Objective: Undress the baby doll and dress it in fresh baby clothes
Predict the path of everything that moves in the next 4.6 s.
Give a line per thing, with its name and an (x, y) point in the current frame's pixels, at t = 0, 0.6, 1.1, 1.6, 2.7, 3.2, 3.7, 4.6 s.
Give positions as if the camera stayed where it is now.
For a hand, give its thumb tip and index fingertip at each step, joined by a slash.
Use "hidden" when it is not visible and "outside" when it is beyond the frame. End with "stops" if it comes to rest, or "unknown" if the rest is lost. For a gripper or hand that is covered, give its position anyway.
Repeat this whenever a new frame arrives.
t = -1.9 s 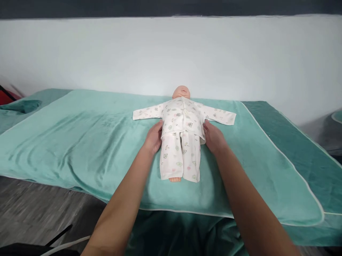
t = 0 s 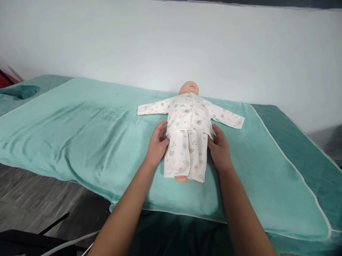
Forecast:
bundle of white baby clothes: hidden hidden hidden hidden outside outside (94, 181) (251, 138)
left hand: (169, 140)/(167, 122) (164, 131)/(166, 130) (167, 134)/(165, 130) (164, 134)/(164, 133) outside unknown
right hand: (205, 136)/(212, 125) (216, 139)/(212, 130) (213, 143)/(214, 129) (213, 143)/(214, 131) unknown

